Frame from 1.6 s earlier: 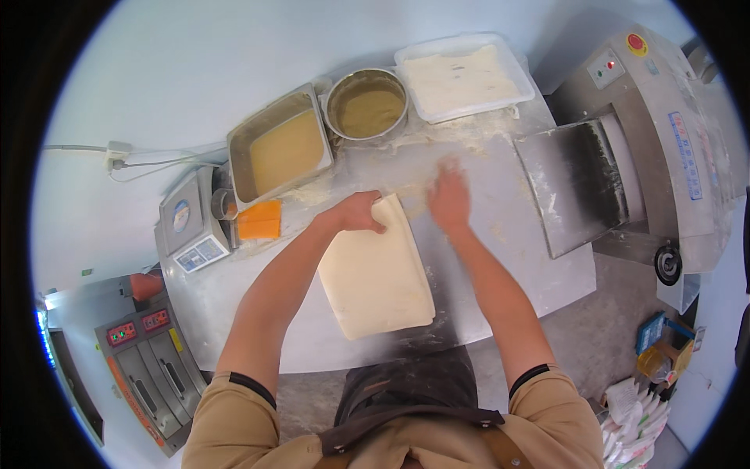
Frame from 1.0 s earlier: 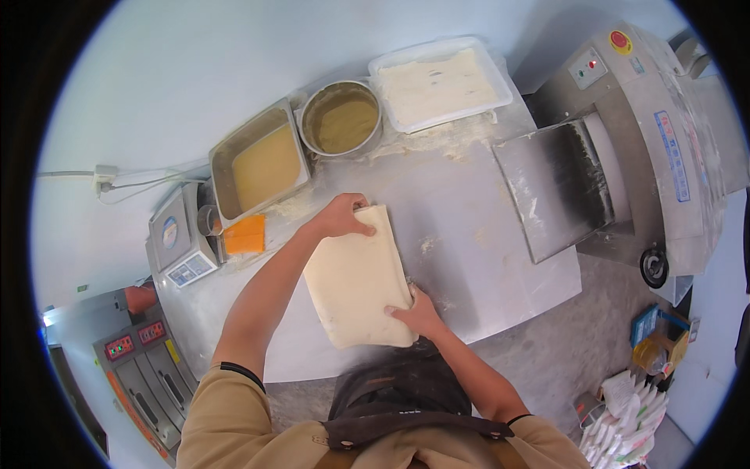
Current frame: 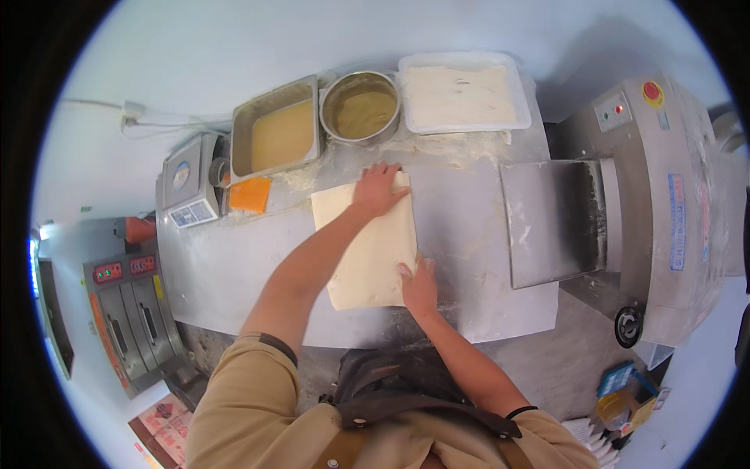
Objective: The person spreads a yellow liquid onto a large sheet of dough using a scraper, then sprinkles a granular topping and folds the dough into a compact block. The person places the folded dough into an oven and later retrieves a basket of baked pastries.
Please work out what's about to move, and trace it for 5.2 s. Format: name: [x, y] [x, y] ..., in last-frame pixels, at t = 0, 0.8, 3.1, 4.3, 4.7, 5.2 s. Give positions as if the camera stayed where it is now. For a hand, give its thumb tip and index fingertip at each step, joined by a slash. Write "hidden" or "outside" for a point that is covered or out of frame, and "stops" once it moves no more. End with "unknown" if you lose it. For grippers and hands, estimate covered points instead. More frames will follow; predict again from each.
left hand: [405, 189]/[394, 165] [362, 283]/[333, 264] [367, 279]/[332, 271] [374, 256]/[335, 231] [378, 268]/[336, 249] [380, 276]/[342, 254]
right hand: [399, 266]/[419, 251] [376, 274]/[378, 246] [380, 185]/[383, 158] [397, 244]/[424, 213] [399, 266]/[420, 233] [386, 291]/[384, 260]

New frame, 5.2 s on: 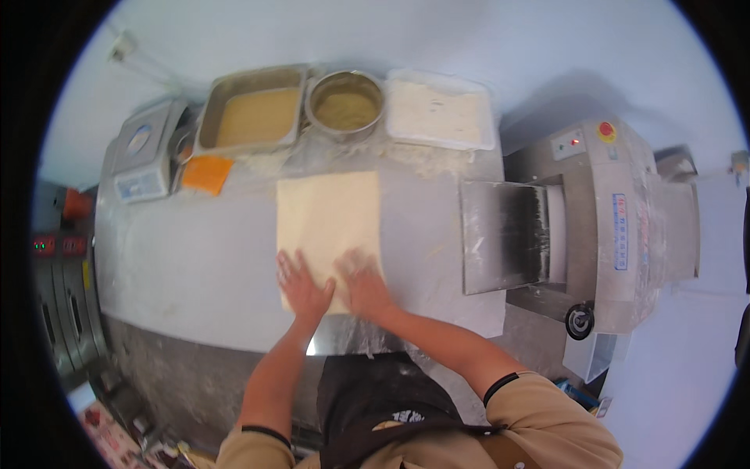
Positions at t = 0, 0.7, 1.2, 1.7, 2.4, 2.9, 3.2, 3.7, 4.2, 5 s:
left hand: [332, 278]/[297, 250] [332, 281]/[301, 257] [280, 288]/[273, 247] [133, 337]/[117, 318] [138, 393]/[142, 393] [120, 370]/[125, 371] [100, 354]/[105, 357] [105, 267]/[107, 262] [106, 265]/[104, 262] [99, 277]/[100, 274]
right hand: [338, 293]/[340, 260] [339, 299]/[338, 264] [270, 260]/[261, 256] [116, 313]/[123, 319] [84, 319]/[79, 318] [55, 309]/[53, 309] unknown

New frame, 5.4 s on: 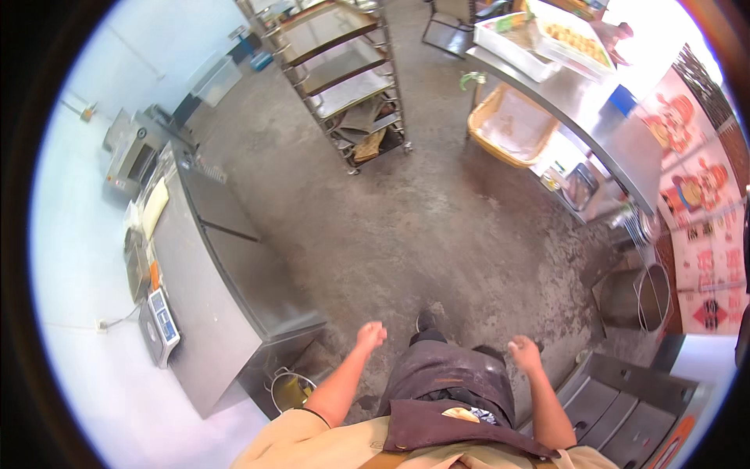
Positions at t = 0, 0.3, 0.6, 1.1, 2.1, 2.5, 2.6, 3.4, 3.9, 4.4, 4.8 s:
tan quilted oven mitt: [370, 144] [370, 144] [370, 144] [363, 148] [485, 156] [548, 164] [553, 172] [538, 223] [600, 180] [549, 55] [526, 9]
long metal tongs: hidden hidden hidden hidden hidden hidden hidden [579, 210] [552, 183] [495, 57] [490, 16]
left hand: [380, 324]/[382, 323] [364, 288]/[367, 289] [426, 342]/[430, 344] [463, 318]/[464, 319] [473, 206]/[469, 204] [527, 196]/[534, 199] [529, 197]/[539, 195] [516, 232]/[518, 238] [574, 201]/[577, 213] [515, 63]/[515, 70] [505, 22]/[505, 27]
right hand: [509, 344]/[513, 339] [471, 232]/[472, 233] [413, 180]/[412, 181] [373, 152]/[379, 149] [489, 201]/[489, 194] [539, 211]/[537, 206] [545, 222]/[543, 217] [580, 210]/[580, 219] [567, 235]/[571, 232] [593, 114]/[587, 122] [592, 73]/[590, 91]

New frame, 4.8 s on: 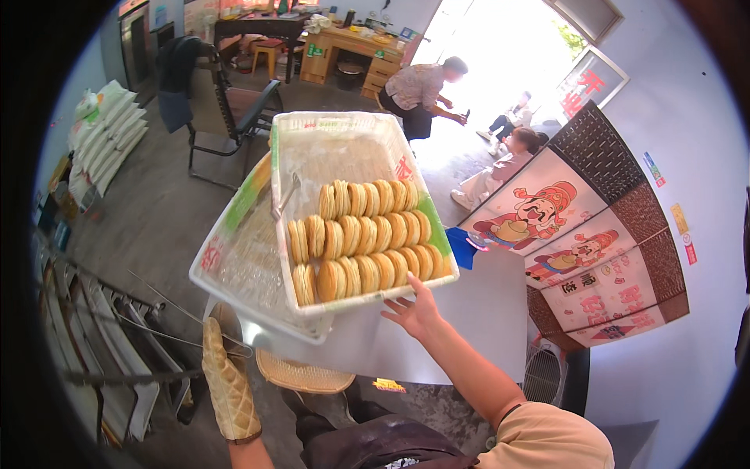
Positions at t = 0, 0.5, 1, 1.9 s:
tan quilted oven mitt: [230, 381] [218, 318] [216, 320] outside
long metal tongs: [187, 325] [204, 269] [201, 270] [244, 445]
left hand: [214, 330]/[223, 311] [221, 274]/[242, 276] [220, 274]/[240, 276] [284, 440]/[295, 434]
right hand: [410, 275]/[407, 286] [427, 286]/[414, 294] [485, 282]/[492, 285] [376, 421]/[349, 405]

